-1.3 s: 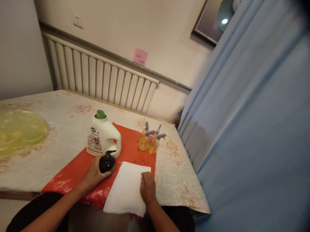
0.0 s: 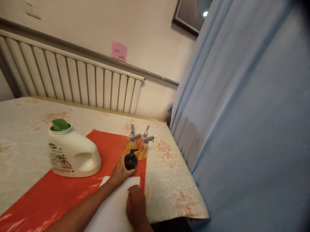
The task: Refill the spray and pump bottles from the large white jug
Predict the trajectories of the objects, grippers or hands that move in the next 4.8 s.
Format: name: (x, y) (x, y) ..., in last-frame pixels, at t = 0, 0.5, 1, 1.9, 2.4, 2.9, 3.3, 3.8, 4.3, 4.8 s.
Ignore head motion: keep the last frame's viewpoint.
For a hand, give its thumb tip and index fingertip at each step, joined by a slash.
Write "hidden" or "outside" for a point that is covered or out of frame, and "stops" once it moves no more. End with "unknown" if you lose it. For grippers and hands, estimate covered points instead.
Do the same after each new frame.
left hand: (133, 167)/(129, 155) (137, 166)/(134, 153) (114, 169)/(116, 166) (112, 197)/(116, 194) (107, 190)/(106, 179) (107, 195)/(108, 177) (106, 195)/(108, 177) (106, 196)/(109, 177) stops
right hand: (133, 195)/(127, 194) (132, 195)/(127, 195) (132, 195)/(127, 194) (131, 197)/(125, 198) (127, 194)/(128, 177) (126, 195)/(131, 176) (126, 195)/(132, 175) (126, 195)/(132, 175) (126, 195)/(131, 176) (126, 196)/(130, 177)

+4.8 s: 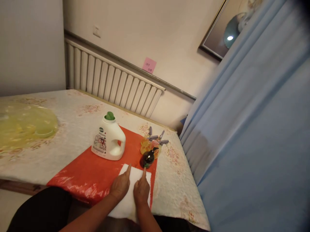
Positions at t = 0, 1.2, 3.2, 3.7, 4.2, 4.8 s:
large white jug with green spout: (108, 139) (108, 140) (103, 153) stops
left hand: (126, 179)/(130, 165) (116, 197)/(120, 198) (117, 195)/(122, 195) (118, 192)/(122, 193) (119, 191)/(122, 193) (127, 178)/(128, 174)
right hand: (140, 183)/(146, 168) (119, 137)/(122, 135) (136, 168)/(139, 161) (143, 163)/(153, 157) (143, 159)/(152, 154) (143, 161)/(151, 154)

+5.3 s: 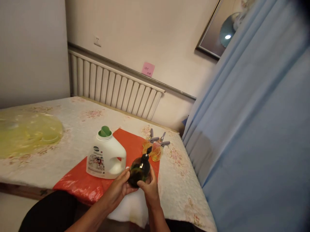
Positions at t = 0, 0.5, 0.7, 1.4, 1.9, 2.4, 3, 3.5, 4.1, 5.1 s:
dark green pump bottle: (139, 172) (141, 177) (141, 179) (135, 182) (135, 181) (135, 182) (136, 184) (135, 184) (134, 183) (136, 153)
black pump head with white tube: (147, 154) (146, 154) (145, 155) (133, 157) (132, 156) (128, 149) (119, 140) (121, 142) (123, 146) (88, 182)
left hand: (131, 170)/(135, 167) (132, 174)/(134, 174) (131, 166)/(131, 156) (140, 165)/(139, 154) (137, 164)/(136, 155) (134, 153)/(132, 148) (125, 141)/(123, 134) (126, 145)/(125, 140) (126, 147)/(126, 142) (94, 183)/(92, 179)
right hand: (138, 182)/(146, 163) (142, 186)/(144, 170) (145, 188)/(145, 170) (146, 184)/(140, 174) (146, 183)/(140, 173) (146, 185)/(141, 174) (147, 185)/(142, 175) (146, 186)/(141, 174) (145, 185)/(140, 174) (147, 153)/(140, 150)

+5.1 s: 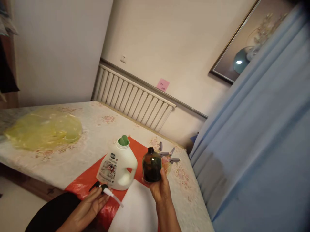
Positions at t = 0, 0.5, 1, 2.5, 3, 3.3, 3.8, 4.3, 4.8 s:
dark green pump bottle: (152, 166) (146, 155) (142, 147) hidden hidden hidden (141, 142) (141, 140) (140, 139)
right hand: (162, 168)/(154, 163) (153, 152)/(150, 149) (148, 143)/(146, 140) unknown

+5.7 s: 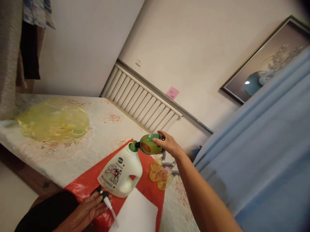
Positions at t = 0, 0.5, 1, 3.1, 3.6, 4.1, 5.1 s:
dark green pump bottle: (151, 144) (150, 143) (150, 142) (151, 160) (158, 189) (162, 202) (157, 211)
black pump head with white tube: (104, 194) (104, 194) (104, 194) (108, 170) (126, 151) (152, 172) (161, 184)
left hand: (104, 196)/(106, 192) (102, 197)/(106, 190) (103, 196)/(106, 191) (111, 171)/(112, 166) (131, 153)/(128, 147) (157, 175)/(152, 163) (165, 188)/(163, 178)
right hand: (152, 139)/(156, 131) (151, 139)/(154, 131) (149, 138)/(153, 130) (161, 155)/(153, 156) (171, 184)/(160, 180) (176, 197)/(163, 191) (171, 205)/(157, 202)

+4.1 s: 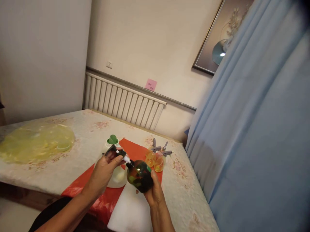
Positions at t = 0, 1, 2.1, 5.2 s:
dark green pump bottle: (140, 176) (140, 184) (140, 187) (122, 151)
black pump head with white tube: (121, 153) (132, 162) (133, 166) (122, 144)
left hand: (123, 154)/(122, 148) (137, 163)/(138, 157) (140, 166)/(140, 158) (132, 195)/(133, 190)
right hand: (152, 168)/(142, 168) (153, 177)/(139, 178) (153, 181)/(137, 181) (129, 160)/(134, 151)

